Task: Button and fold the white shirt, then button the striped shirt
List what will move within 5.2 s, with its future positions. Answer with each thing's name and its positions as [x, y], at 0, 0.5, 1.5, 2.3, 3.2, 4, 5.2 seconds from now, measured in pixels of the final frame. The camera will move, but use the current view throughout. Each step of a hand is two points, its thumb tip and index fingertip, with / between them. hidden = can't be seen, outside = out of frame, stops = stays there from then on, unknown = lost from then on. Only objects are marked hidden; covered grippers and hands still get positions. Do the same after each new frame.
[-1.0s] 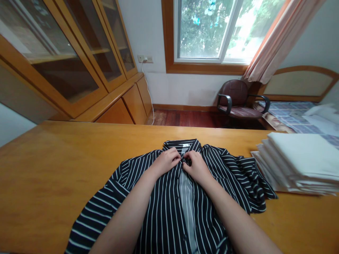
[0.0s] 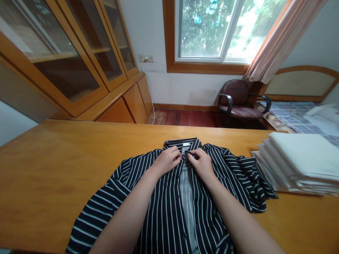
right hand: [189, 154]/[188, 155] [187, 154]/[186, 156] [186, 155]/[182, 157] [187, 154]/[182, 161] [185, 155]/[183, 154] [186, 156]/[184, 156] [185, 156]/[183, 157]

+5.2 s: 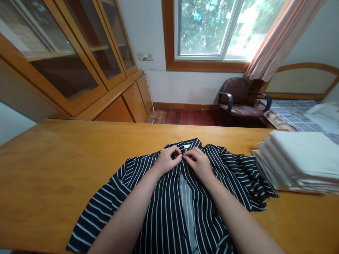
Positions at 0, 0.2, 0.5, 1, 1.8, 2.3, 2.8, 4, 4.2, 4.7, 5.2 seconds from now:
left hand: [181, 155]/[181, 156] [180, 155]/[181, 154] [180, 155]/[181, 150] [180, 155]/[181, 150] [179, 155]/[181, 150] [179, 155]/[181, 150] [178, 154]/[181, 150] [166, 146]/[168, 149] [168, 145]/[166, 143] [166, 144]/[165, 140] [173, 149]/[173, 144]
right hand: [185, 156]/[183, 156] [185, 156]/[184, 156] [185, 157]/[185, 158] [185, 158]/[185, 159] [183, 157]/[184, 158] [183, 158]/[184, 157] [185, 156]/[184, 157] [188, 157]/[182, 154] [189, 156]/[184, 156] [193, 152]/[190, 147] [188, 154]/[184, 149]

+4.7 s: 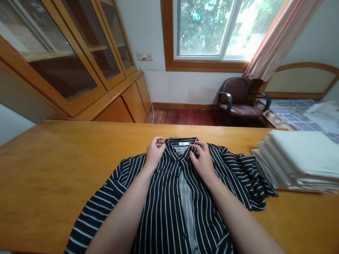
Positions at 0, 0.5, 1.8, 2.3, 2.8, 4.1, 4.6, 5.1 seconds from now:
left hand: [165, 144]/[164, 140] [172, 149]/[172, 144] [170, 146]/[166, 146] [168, 144]/[166, 140] [168, 149]/[169, 146] [172, 151]/[176, 144] [172, 148]/[175, 149] [179, 157]/[180, 156]
right hand: [192, 152]/[190, 147] [188, 153]/[183, 149] [180, 164]/[174, 163] [180, 164]/[173, 161] [180, 163]/[173, 158] [190, 154]/[188, 147] [190, 154]/[188, 146] [190, 155]/[189, 150]

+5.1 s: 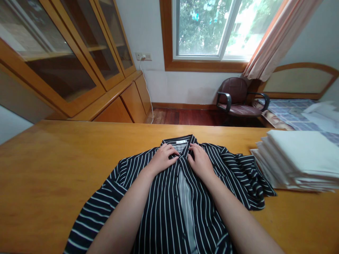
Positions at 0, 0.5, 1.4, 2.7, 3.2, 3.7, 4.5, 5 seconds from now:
black shirt with white stripes: [177, 193] [177, 193] [176, 191] [174, 185] stops
left hand: [178, 157]/[179, 156] [178, 157]/[179, 155] [172, 154]/[174, 154] [173, 161]/[176, 159] [173, 161]/[176, 160] [173, 161]/[176, 159] [174, 161]/[174, 162] [175, 160]/[173, 162]
right hand: [190, 155]/[188, 150] [189, 155]/[188, 153] [189, 155]/[185, 150] [189, 145]/[185, 139] [179, 160]/[183, 158] [180, 160]/[184, 159] [183, 160]/[183, 161] [187, 156]/[186, 158]

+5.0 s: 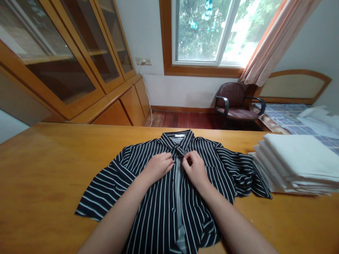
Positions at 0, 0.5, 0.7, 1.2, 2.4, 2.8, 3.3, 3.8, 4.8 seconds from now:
left hand: [174, 164]/[171, 166] [174, 163]/[173, 164] [172, 163]/[173, 164] [174, 162]/[175, 162] [176, 162]/[176, 162] [175, 161]/[175, 163] [176, 161]/[175, 163] [175, 162]/[176, 164] [174, 162]/[177, 161]
right hand: [185, 159]/[184, 161] [181, 164]/[181, 164] [181, 166]/[180, 165] [183, 160]/[181, 160] [180, 159]/[178, 160] [180, 159]/[176, 159] [179, 161]/[176, 157] stops

